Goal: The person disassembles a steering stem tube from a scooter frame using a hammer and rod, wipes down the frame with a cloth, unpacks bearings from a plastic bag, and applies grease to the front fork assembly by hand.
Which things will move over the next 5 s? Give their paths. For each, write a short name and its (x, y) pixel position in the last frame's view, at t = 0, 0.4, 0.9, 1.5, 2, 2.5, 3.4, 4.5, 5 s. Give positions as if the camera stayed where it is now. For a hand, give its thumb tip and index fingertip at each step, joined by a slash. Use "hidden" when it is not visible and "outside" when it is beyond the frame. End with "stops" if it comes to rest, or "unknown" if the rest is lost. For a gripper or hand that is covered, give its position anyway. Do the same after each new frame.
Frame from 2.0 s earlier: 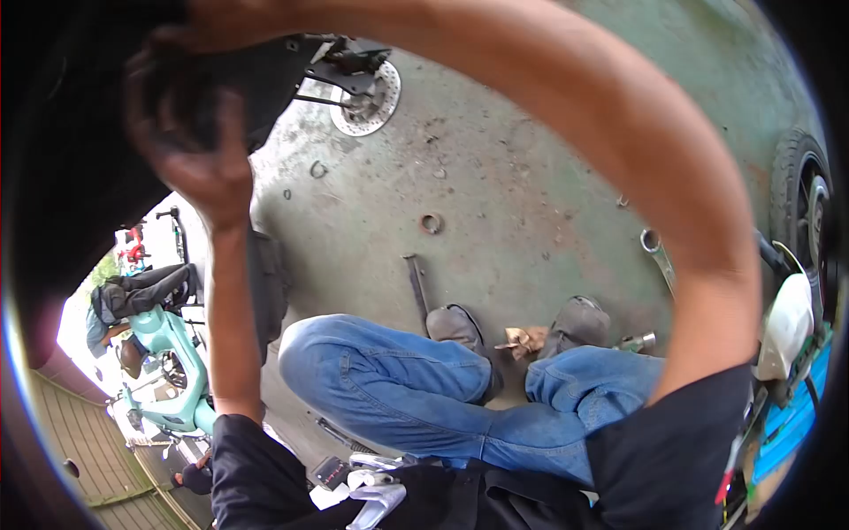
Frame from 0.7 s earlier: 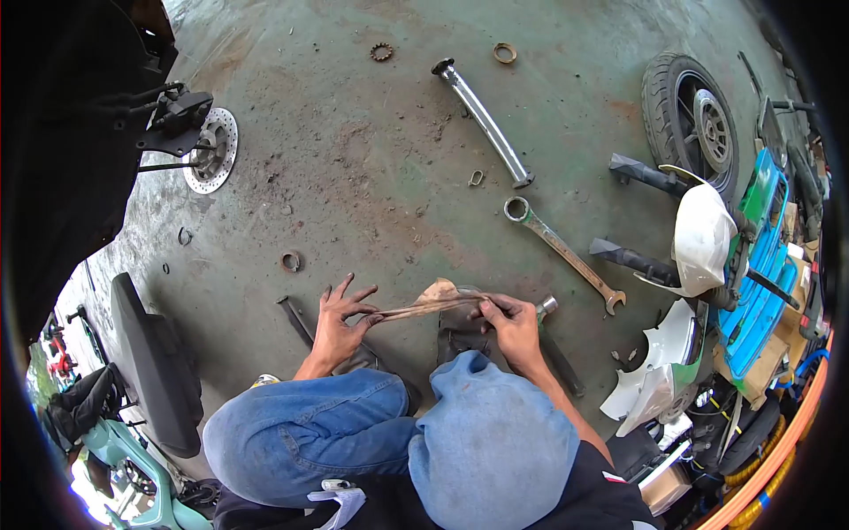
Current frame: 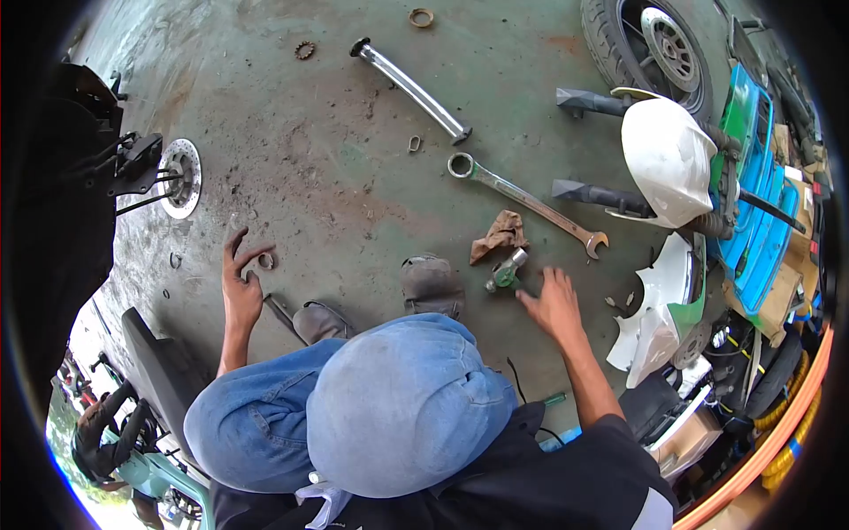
chrome steel tube with flanged ends: (411, 90) (411, 90) (379, 82) (41, 272) (26, 272) hidden (28, 274) stops
green-handled ball-peen hammer: (523, 295) (537, 304) (527, 307) (453, 296) (333, 251) (185, 161) (245, 330) (232, 339) (150, 383)
left hand: (266, 267)/(266, 243) (397, 104)/(368, 89) (383, 61)/(383, 72) unknown
right hand: (528, 290)/(542, 273) (533, 310)/(541, 302) (526, 310)/(546, 299) (470, 288)/(474, 280) (353, 241)/(353, 252) (185, 74)/(221, 103) (245, 267)/(249, 282) (233, 269)/(237, 290) (132, 345)/(151, 368)

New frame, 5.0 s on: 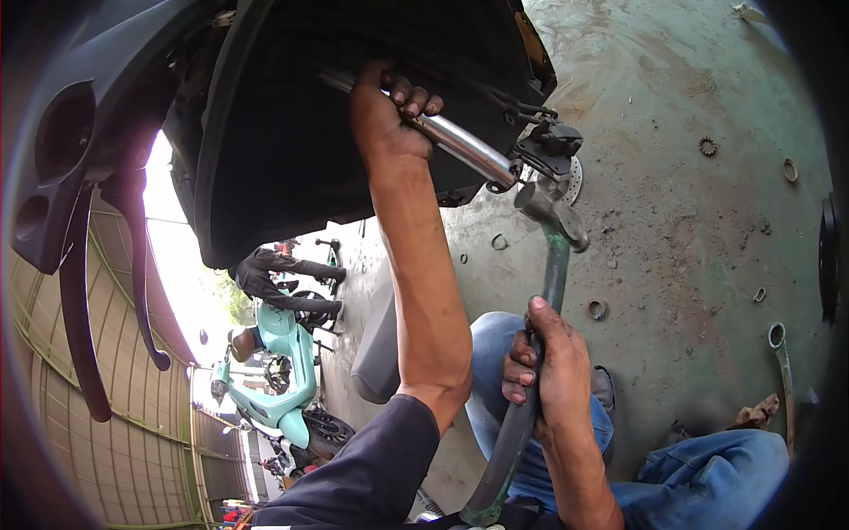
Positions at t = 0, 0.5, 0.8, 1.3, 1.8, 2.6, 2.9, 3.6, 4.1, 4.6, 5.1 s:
chrome steel tube with flanged ends: (421, 121) (421, 122) (487, 160) (411, 137) (414, 125) (423, 125) (432, 119) (426, 115) (429, 116) (424, 117) (410, 113)
green-handled ball-peen hammer: (537, 351) (556, 359) (612, 354) (601, 354) (610, 355) (618, 359) (613, 360) (625, 380) (607, 379) (571, 376) (552, 346)
left hand: (388, 59)/(381, 82) (385, 59)/(382, 85) (473, 103)/(471, 124) (392, 78)/(385, 102) (386, 56)/(376, 90) (381, 57)/(373, 85) (384, 50)/(375, 80) (384, 52)/(378, 81) (386, 51)/(379, 77) (388, 56)/(380, 81) (381, 55)/(371, 80)
right hand: (536, 302)/(530, 334) (567, 296)/(559, 321) (647, 309)/(634, 320) (631, 301)/(618, 314) (643, 305)/(631, 318) (652, 309)/(640, 321) (646, 310)/(633, 323) (662, 332)/(650, 350) (640, 317)/(633, 335) (581, 314)/(584, 332) (532, 306)/(540, 327)

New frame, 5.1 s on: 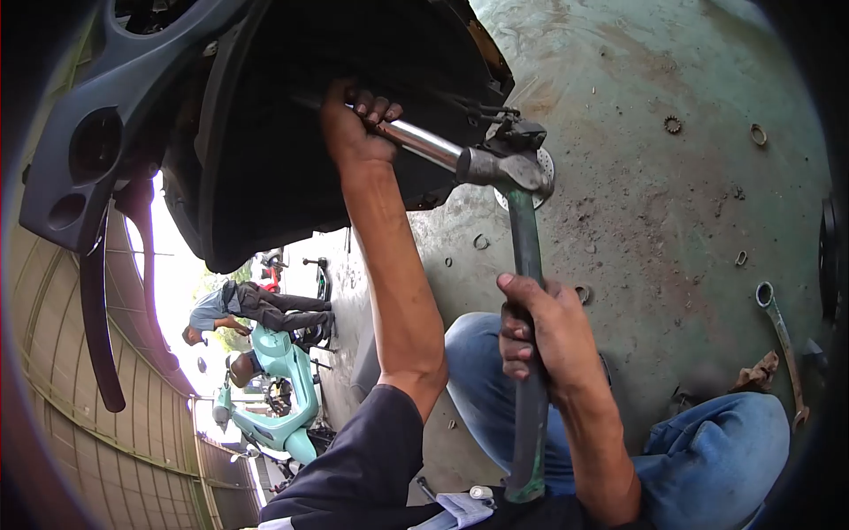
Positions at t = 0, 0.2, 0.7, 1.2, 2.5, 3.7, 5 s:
chrome steel tube with flanged ends: (381, 126) (390, 129) (394, 134) (448, 135) (391, 120) stops
green-handled ball-peen hammer: (528, 318) (577, 335) (530, 349) (644, 316) (629, 315) (616, 335) (518, 358)
left hand: (350, 76)/(343, 99) (356, 74)/(348, 97) (359, 80)/(351, 103) (440, 90)/(434, 114) (350, 70)/(345, 95) (350, 72)/(350, 91) (355, 73)/(352, 92)
right hand: (504, 284)/(514, 302) (603, 275)/(595, 296) (522, 296)/(529, 314) (669, 278)/(663, 283) (652, 279)/(648, 287) (631, 309)/(620, 322) (508, 304)/(503, 329)

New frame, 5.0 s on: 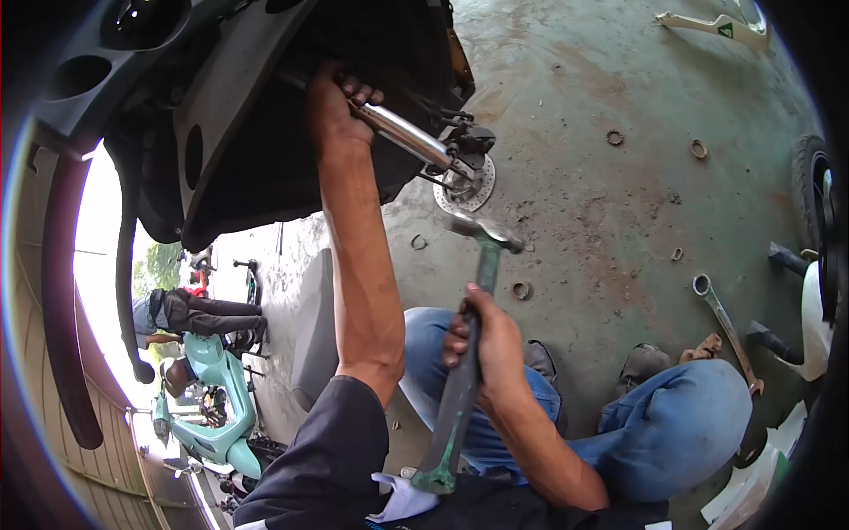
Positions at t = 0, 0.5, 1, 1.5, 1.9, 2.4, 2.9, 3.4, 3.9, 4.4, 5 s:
chrome steel tube with flanged ends: (366, 113) (402, 224) (396, 231) (402, 262) (408, 268) (409, 276) (435, 225) (460, 197) (446, 205) (446, 179) (424, 166)
green-handled ball-peen hammer: (471, 347) (617, 228) stops
left hand: (341, 59)/(335, 76) (398, 172)/(396, 189) (422, 210)/(410, 242) (419, 236)/(423, 236) (420, 244)/(421, 242) (425, 241)/(422, 246) (460, 190)/(444, 219) (491, 167)/(473, 195) (475, 168)/(458, 195) (487, 160)/(475, 185) (497, 171)/(490, 158)
right hand: (471, 287)/(467, 311) (476, 172)/(478, 154) (282, 71)/(310, 41) (283, 93)/(294, 49) (262, 119)/(266, 63) (308, 43)/(300, 41) (504, 131)/(528, 117) (538, 132)/(561, 105) (516, 137)/(529, 115) (520, 146)/(530, 112) (514, 175)/(538, 127)

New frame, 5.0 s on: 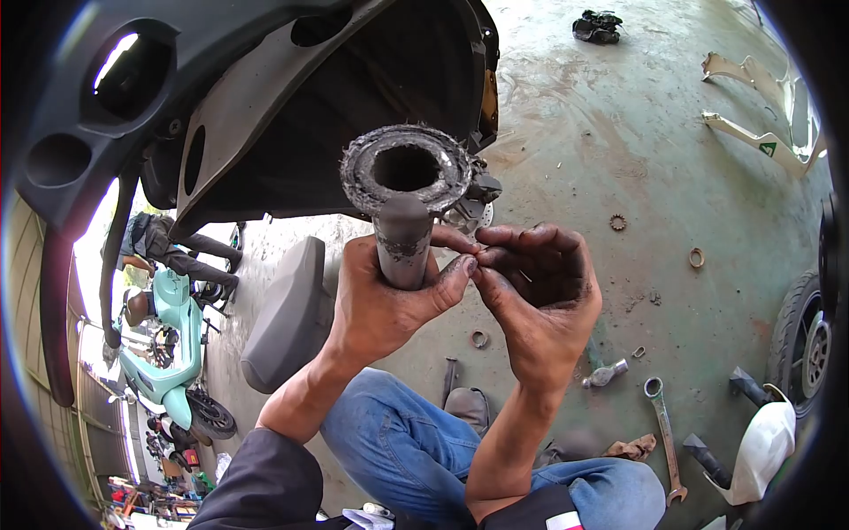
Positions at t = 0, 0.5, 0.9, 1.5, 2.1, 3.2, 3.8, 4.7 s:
chrome steel tube with flanged ends: (403, 238) (395, 244) (396, 249) (393, 242) (398, 234) (398, 234) (393, 232) (375, 161)
green-handled ball-peen hammer: (589, 341) (589, 341) (589, 341) (589, 341) (589, 341) (589, 341) (589, 341) (579, 318)
left hand: (469, 264)/(468, 247) (450, 256)/(446, 246) (454, 263)/(449, 251) (449, 253)/(445, 247) (453, 253)/(449, 244) (444, 223)/(450, 240) (437, 215)/(443, 236) (349, 79)/(354, 102)
right hand: (482, 275)/(523, 234) (476, 283)/(521, 244) (472, 278)/(514, 244) (470, 272)/(509, 244) (470, 266)/(507, 240) (461, 260)/(497, 232) (470, 240)/(495, 231) (569, 319)/(592, 310)

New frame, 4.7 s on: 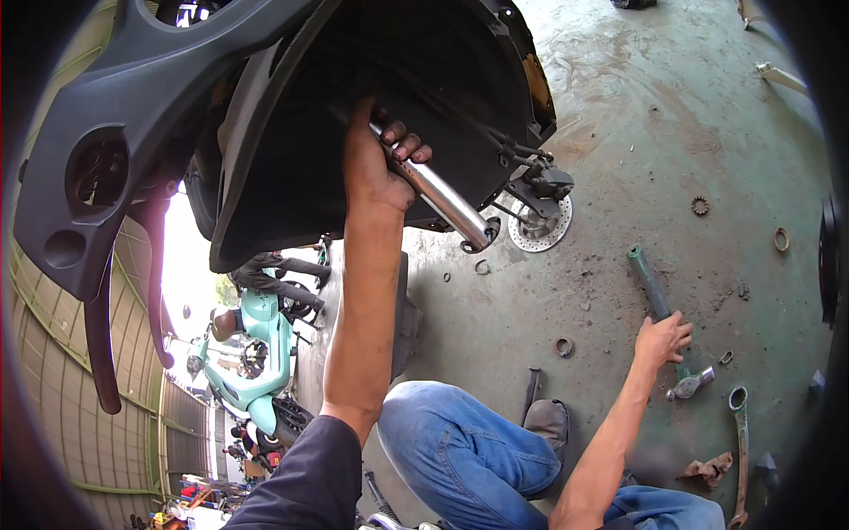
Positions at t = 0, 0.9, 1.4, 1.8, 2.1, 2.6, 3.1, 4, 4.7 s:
chrome steel tube with flanged ends: (415, 172) (419, 166) (410, 172) (403, 171) (413, 177) (421, 182) (437, 179) (695, 343) (758, 415)
green-handled ball-peen hammer: (665, 321) (641, 321) (605, 349) (598, 365) (596, 397) (560, 400) (577, 398) (691, 422) (691, 422)
left hand: (368, 93)/(379, 116) (370, 87)/(375, 106) (371, 88)/(376, 110) (371, 85)/(380, 110) (371, 84)/(378, 108) (377, 87)/(384, 103) (385, 89)/(396, 112) (717, 345)/(718, 311) (778, 343)/(784, 312)
right hand: (655, 323)/(678, 311) (635, 304)/(642, 293) (621, 322)/(604, 332) (602, 361)/(601, 359) (599, 376)/(599, 384) (549, 379)/(552, 377) (577, 378)/(572, 374) unknown

